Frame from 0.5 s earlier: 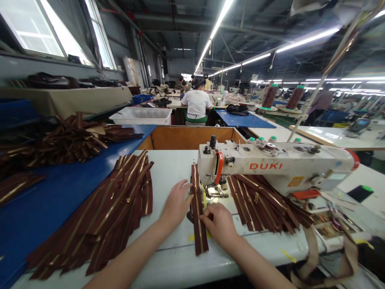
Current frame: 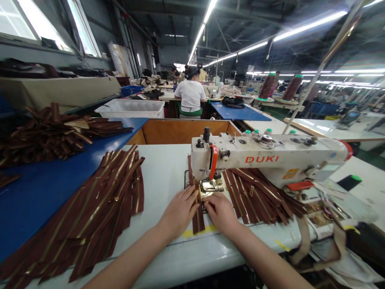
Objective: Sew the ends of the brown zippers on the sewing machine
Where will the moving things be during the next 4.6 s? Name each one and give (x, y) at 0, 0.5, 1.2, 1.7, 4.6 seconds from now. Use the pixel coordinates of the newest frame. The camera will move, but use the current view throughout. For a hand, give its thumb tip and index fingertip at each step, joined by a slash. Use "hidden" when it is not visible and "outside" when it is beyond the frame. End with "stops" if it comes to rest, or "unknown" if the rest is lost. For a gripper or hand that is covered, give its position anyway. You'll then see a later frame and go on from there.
left hand: (197, 204)/(199, 191) (198, 204)/(201, 193) (197, 204)/(201, 195) (198, 204)/(200, 196) (204, 208)/(205, 196)
right hand: (207, 203)/(202, 205) (205, 199)/(200, 202) (202, 203)/(199, 207) (203, 202)/(199, 206) (204, 180)/(204, 180)

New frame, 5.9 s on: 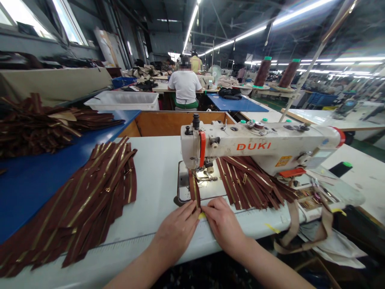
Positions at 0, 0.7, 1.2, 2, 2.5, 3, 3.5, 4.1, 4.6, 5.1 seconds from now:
brown zipper with gold teeth: (194, 191) (194, 192) (194, 191) (194, 189) (193, 188) (193, 182) (192, 179) (193, 179) (192, 172) (192, 173)
left hand: (197, 220)/(201, 210) (191, 224)/(201, 215) (195, 221)/(203, 211) (195, 223)/(202, 213) (195, 223)/(202, 211) (195, 210)/(200, 201) (196, 206)/(199, 193) (194, 200)/(195, 190) (192, 186)/(195, 181) (192, 186)/(194, 180)
right hand: (205, 212)/(200, 217) (203, 216)/(200, 215) (207, 221)/(201, 219) (199, 194)/(198, 196) (198, 195)/(198, 197) (198, 187)/(198, 190) (200, 193)/(199, 194) (199, 192)/(199, 193) (200, 186)/(200, 188) (201, 186)/(202, 190)

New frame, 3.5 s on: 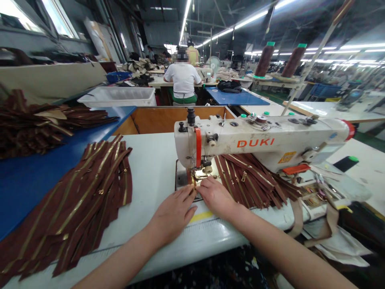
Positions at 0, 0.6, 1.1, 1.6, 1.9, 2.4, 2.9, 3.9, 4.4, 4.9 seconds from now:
brown zipper with gold teeth: (191, 178) (191, 178) (191, 171) (190, 172) (185, 173) (175, 176) (169, 177) (172, 193) (174, 200) (132, 229)
left hand: (195, 206)/(198, 192) (192, 201)/(194, 189) (191, 186)/(193, 179) (190, 186)/(193, 179) (185, 193)/(189, 186) (172, 195)/(184, 188) (178, 197)/(182, 202) unknown
right hand: (199, 193)/(198, 193) (199, 192)/(198, 192) (200, 186)/(199, 188) (200, 185)/(201, 189) (200, 188)/(200, 192) (197, 205)/(192, 201) (197, 216)/(202, 191) unknown

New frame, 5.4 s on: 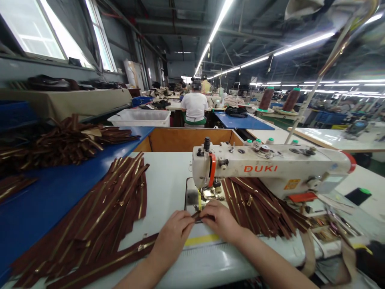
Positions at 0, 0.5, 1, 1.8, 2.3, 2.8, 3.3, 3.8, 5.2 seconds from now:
brown zipper with gold teeth: (135, 252) (137, 252) (140, 253) (195, 261) (193, 262) (193, 264) (200, 262) (202, 259) (205, 254)
left hand: (192, 222)/(197, 225) (190, 223)/(196, 224) (186, 228)/(197, 225) (197, 228)/(203, 233) (195, 227)/(204, 224) (191, 230)/(203, 224) (195, 222)/(206, 215) (201, 211)/(206, 206) (202, 209)/(208, 203)
right hand: (204, 220)/(199, 222) (203, 214)/(202, 219) (204, 214)/(203, 219) (204, 210)/(203, 214) (204, 210)/(203, 213) (203, 210)/(203, 212) (209, 202)/(207, 204) (208, 212)/(205, 214) (208, 213)/(207, 215)

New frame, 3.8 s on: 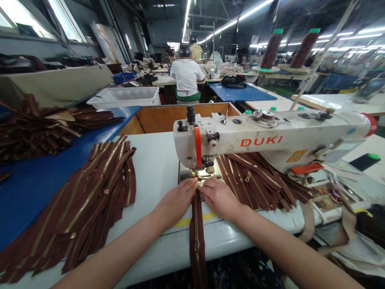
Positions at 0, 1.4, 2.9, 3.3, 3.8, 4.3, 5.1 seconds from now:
brown zipper with gold teeth: (197, 237) (200, 232) (202, 230) (203, 221) (202, 223) stops
left hand: (194, 192)/(200, 186) (195, 190)/(201, 183) (200, 247)/(209, 232) (200, 235)/(210, 220) (203, 235)/(214, 225) (202, 236)/(214, 231) (197, 216)/(204, 215)
right hand: (201, 193)/(199, 194) (201, 193)/(201, 195) (209, 215)/(203, 219) (209, 217)/(202, 220) (208, 220)/(199, 217) (207, 224)/(202, 220) (210, 225)/(206, 218)

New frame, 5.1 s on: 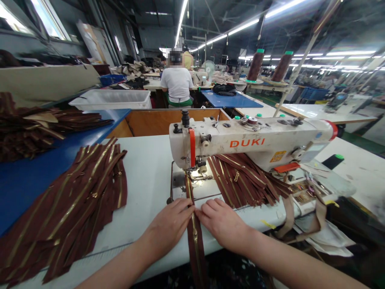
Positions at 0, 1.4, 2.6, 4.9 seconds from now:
brown zipper with gold teeth: (194, 225) (194, 223) (190, 201) hidden
left hand: (189, 214)/(196, 214) (190, 217)/(196, 212) (186, 195)/(192, 189) unknown
right hand: (203, 223)/(198, 217) (202, 222)/(198, 217) (196, 188)/(193, 186) (225, 186)/(219, 177)

